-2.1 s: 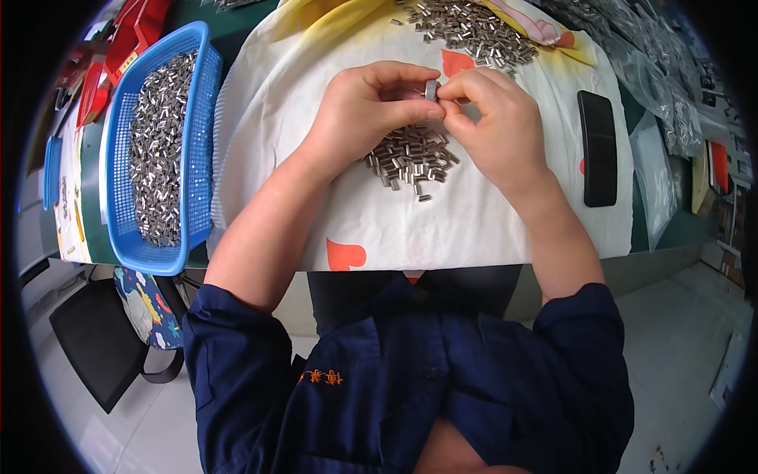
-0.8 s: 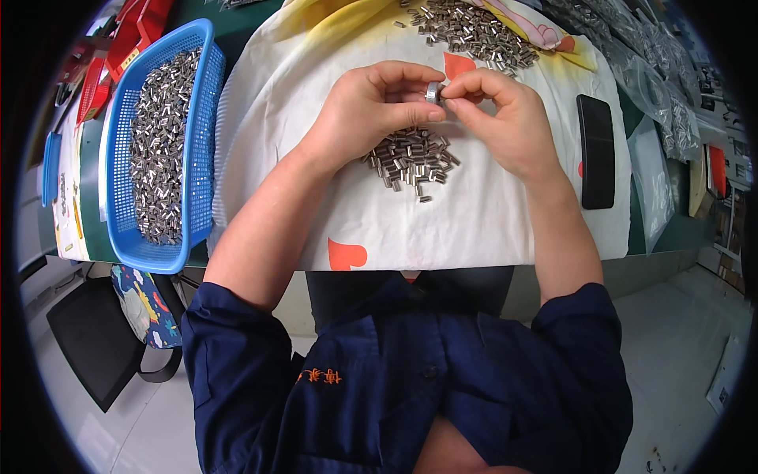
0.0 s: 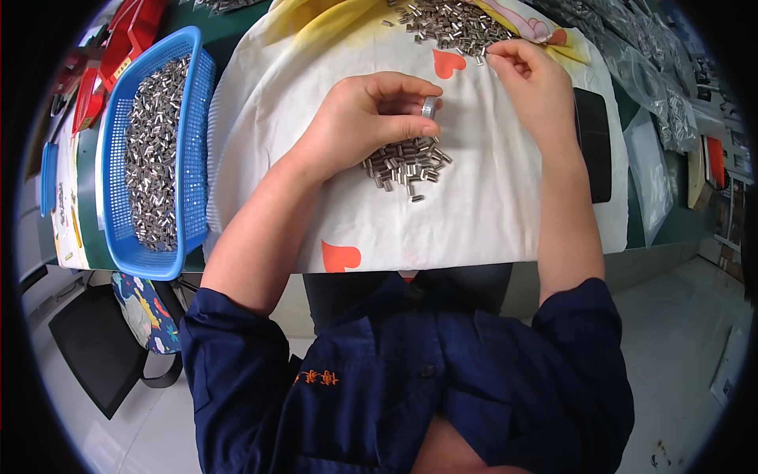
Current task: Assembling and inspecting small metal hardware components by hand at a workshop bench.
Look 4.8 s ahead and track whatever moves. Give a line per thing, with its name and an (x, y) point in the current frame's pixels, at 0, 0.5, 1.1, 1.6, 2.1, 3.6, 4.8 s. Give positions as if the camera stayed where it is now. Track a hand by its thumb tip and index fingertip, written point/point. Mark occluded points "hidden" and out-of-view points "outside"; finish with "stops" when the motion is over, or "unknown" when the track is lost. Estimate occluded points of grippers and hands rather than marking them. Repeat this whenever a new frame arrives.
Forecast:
round metal ring gauge: (429, 107) (425, 102) (422, 90) (430, 108) (423, 95) (355, 70) (366, 85)
left hand: (431, 126)/(433, 98) (422, 121)/(428, 87) (421, 111)/(422, 79) (426, 129)/(433, 95) (427, 116)/(429, 86) (366, 86)/(365, 60) (420, 268)/(433, 260)
right hand: (483, 63)/(483, 57) (479, 69)/(476, 62) (438, 100)/(441, 92) (514, 71)/(513, 63) (482, 73)/(482, 67) (387, 162)/(372, 128) (467, 176)/(463, 156)

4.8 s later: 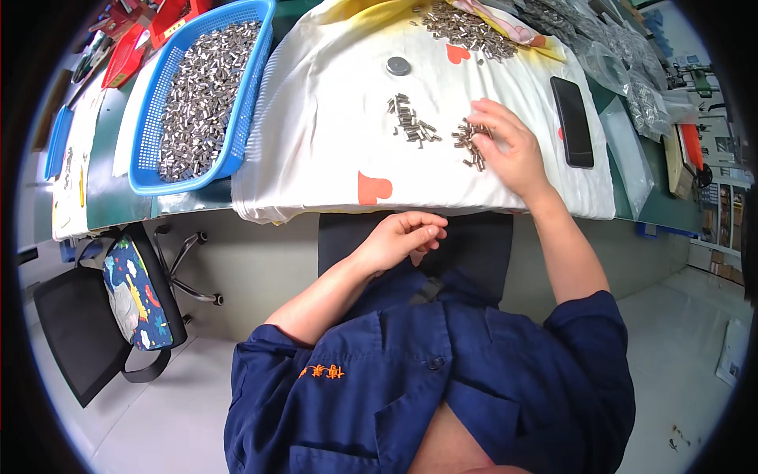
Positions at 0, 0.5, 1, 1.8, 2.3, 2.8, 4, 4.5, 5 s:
handful of small metal sleeves: (470, 143) (472, 149) (482, 183) (464, 221) (386, 226) hidden hidden hidden hidden
handful of small metal sleeves: (410, 121) (410, 121) (410, 121) (410, 121) (410, 121) (410, 121) (422, 138) stops
left hand: (435, 229)/(445, 225) (455, 202)/(468, 207) (467, 184)/(498, 197) (465, 187)/(491, 205) (378, 173)/(393, 185) (166, 45)/(190, 39) (440, 205)/(454, 209) (449, 256)/(456, 262) (367, 115)/(362, 84)
right hand: (476, 138)/(472, 121) (454, 142)/(456, 129) (467, 172)/(468, 163) (483, 243)/(482, 233) (528, 218)/(527, 209) (513, 214)/(509, 206) (405, 136)/(405, 117) (376, 49)/(371, 37) (359, 22)/(355, 15)

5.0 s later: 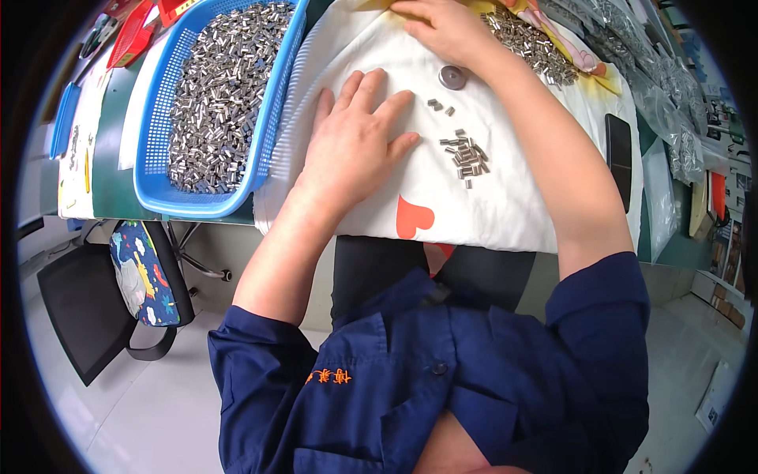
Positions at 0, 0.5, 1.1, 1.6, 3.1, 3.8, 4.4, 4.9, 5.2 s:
handful of small metal sleeves: (467, 154) (464, 166) hidden hidden (466, 243) hidden hidden hidden hidden
left hand: (412, 132)/(409, 95) (396, 80)/(406, 66) (398, 77)/(408, 62) (459, 267)/(471, 270) (485, 212)/(510, 231) (179, 32)/(208, 20) (226, 84)/(224, 77) (443, 88)/(450, 73) (443, 88)/(447, 75)
right hand: (410, 15)/(405, 5) (440, 124)/(427, 108) (474, 184)/(472, 179) (485, 179)/(487, 160) (494, 270)/(492, 252) (540, 280)/(535, 271) (565, 251)/(564, 243) (546, 90)/(540, 80) (523, 95)/(518, 88)

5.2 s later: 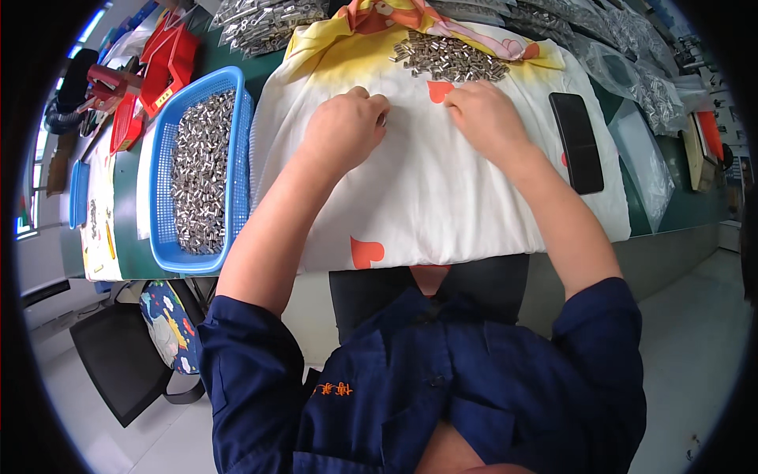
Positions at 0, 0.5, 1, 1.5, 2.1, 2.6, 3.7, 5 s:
round metal ring gauge: (383, 117) (423, 96) (435, 109) (442, 120) (450, 129) (437, 108) (452, 129) (437, 109)
small metal sleeve: hidden (437, 102) (441, 107) (446, 143) (451, 190) stops
small metal sleeve: hidden hidden hidden hidden hidden (445, 109) hidden (427, 179)
left hand: (378, 127)/(380, 114) (413, 101)/(423, 82) (431, 119)/(437, 96) (440, 130)/(446, 110) (447, 141)/(454, 120) (436, 119)/(438, 98) (449, 141)/(453, 121) (437, 121)/(438, 99)
right hand: (458, 106)/(453, 101) (448, 106)/(440, 97) (453, 111)/(449, 105) (455, 118)/(453, 111) (458, 96)/(456, 88) (456, 111)/(449, 105) (460, 92)/(459, 82) (453, 114)/(451, 108)

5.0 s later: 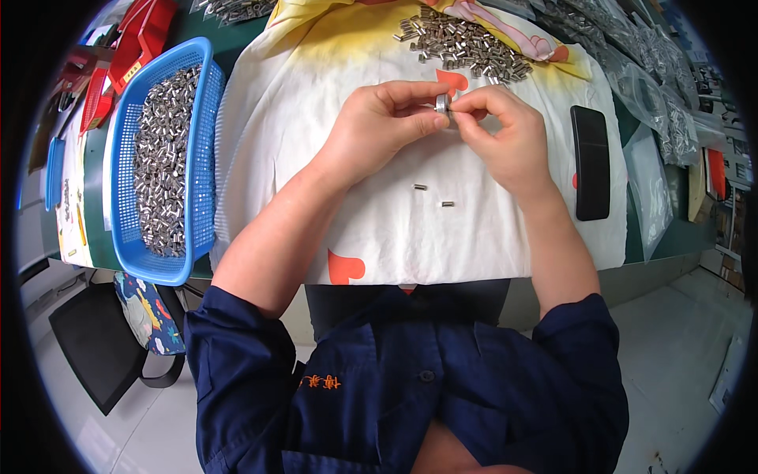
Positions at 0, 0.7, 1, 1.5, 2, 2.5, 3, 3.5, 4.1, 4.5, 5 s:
round metal ring gauge: (443, 105) (454, 127) (455, 128) (447, 107) (447, 113) (446, 111) (445, 109) (443, 103) (442, 104) (459, 132) (450, 115)
small metal sleeve: (451, 107) (426, 155) (415, 175) stops
small metal sleeve: hidden hidden hidden (455, 109) (455, 116) (450, 160) (444, 203) stops
small metal sleeve: hidden hidden hidden hidden hidden hidden hidden (454, 104) (442, 136) (433, 157) (423, 184)
left hand: (440, 121)/(444, 92) (450, 141)/(454, 116) (452, 143)/(458, 118) (443, 121)/(449, 92) (443, 126)/(447, 100) unknown
right hand: (460, 114)/(459, 106) (480, 91)/(480, 81) (476, 85)/(476, 78) (464, 112)/(460, 106) (463, 119)/(462, 110) (480, 83)/(481, 73) (478, 97)/(473, 91) (460, 106)/(457, 99) (462, 114)/(461, 109) (485, 80)/(483, 69) (480, 88)/(475, 80)

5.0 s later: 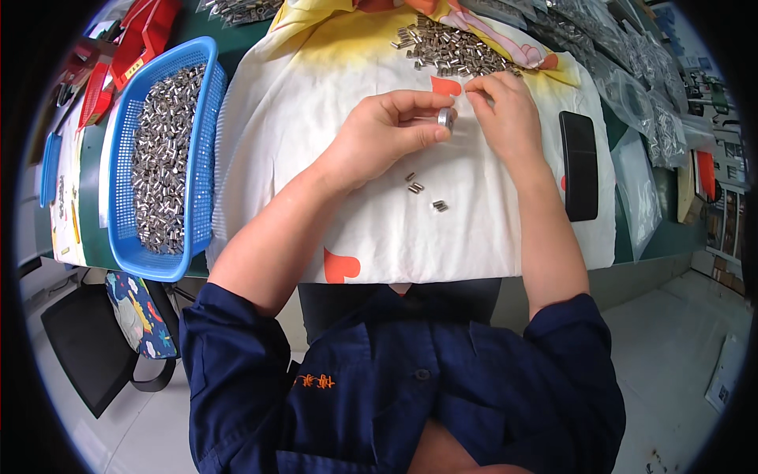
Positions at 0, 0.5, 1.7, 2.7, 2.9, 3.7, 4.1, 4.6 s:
round metal ring gauge: (445, 120) (440, 109) (440, 119) (429, 120) (426, 120) (418, 111) (416, 110) (434, 116)
small metal sleeve: hidden (448, 111) (448, 123) (436, 113) (433, 111) (448, 93) hidden hidden
left hand: (444, 134)/(449, 107) (437, 122)/(440, 95) (440, 133)/(440, 107) (425, 109)/(433, 103) (424, 104)/(440, 108) (418, 117)/(424, 98) (411, 115)/(419, 94) (429, 122)/(436, 102)
right hand: (474, 94)/(470, 86) (456, 115)/(454, 108) (455, 126)/(450, 119) (439, 121)/(448, 117) (434, 119)/(447, 119) (454, 98)/(454, 95) (511, 87)/(512, 78) (628, 102)/(634, 88)

